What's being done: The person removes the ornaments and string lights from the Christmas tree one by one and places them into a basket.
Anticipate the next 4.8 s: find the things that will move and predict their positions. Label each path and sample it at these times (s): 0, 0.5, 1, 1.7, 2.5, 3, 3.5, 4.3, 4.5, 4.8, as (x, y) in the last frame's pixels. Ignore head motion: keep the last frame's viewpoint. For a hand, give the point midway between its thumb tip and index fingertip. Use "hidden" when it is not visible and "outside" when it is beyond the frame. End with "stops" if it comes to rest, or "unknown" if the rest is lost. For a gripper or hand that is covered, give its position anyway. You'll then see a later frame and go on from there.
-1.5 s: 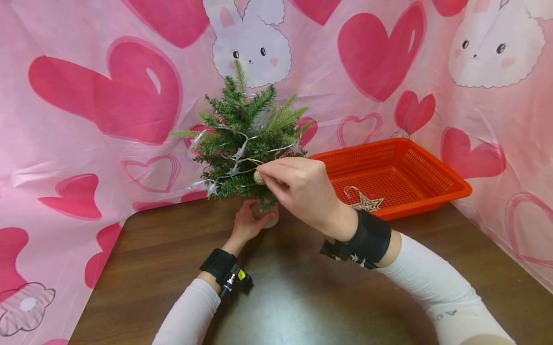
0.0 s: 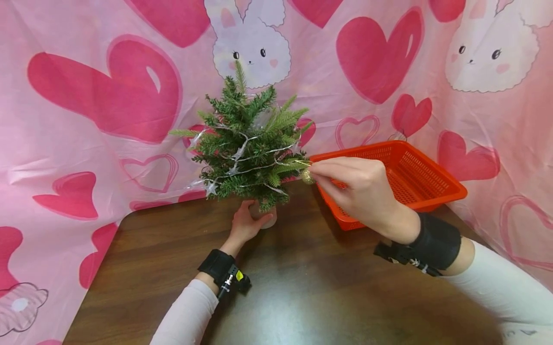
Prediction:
small gold ball ornament: (308, 176) (330, 172) (345, 172) (358, 177) (362, 189) (363, 190) (363, 196) (362, 198) (362, 197) (363, 191)
right hand: (310, 176) (334, 169) (351, 167) (365, 171) (365, 184) (360, 187) (359, 193) (361, 198) (361, 197) (358, 191)

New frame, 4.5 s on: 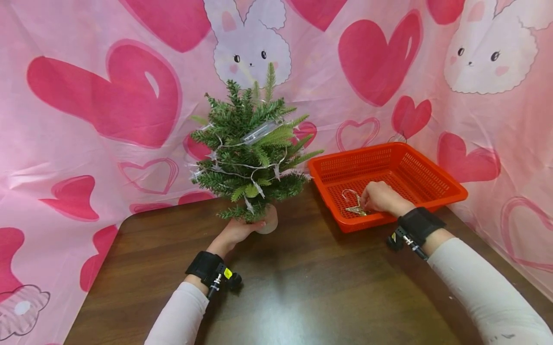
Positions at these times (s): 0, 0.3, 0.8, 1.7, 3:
small gold ball ornament: (360, 210) (363, 203) (366, 192) stops
right hand: (364, 208) (362, 201) (364, 192) (324, 138) (258, 131)

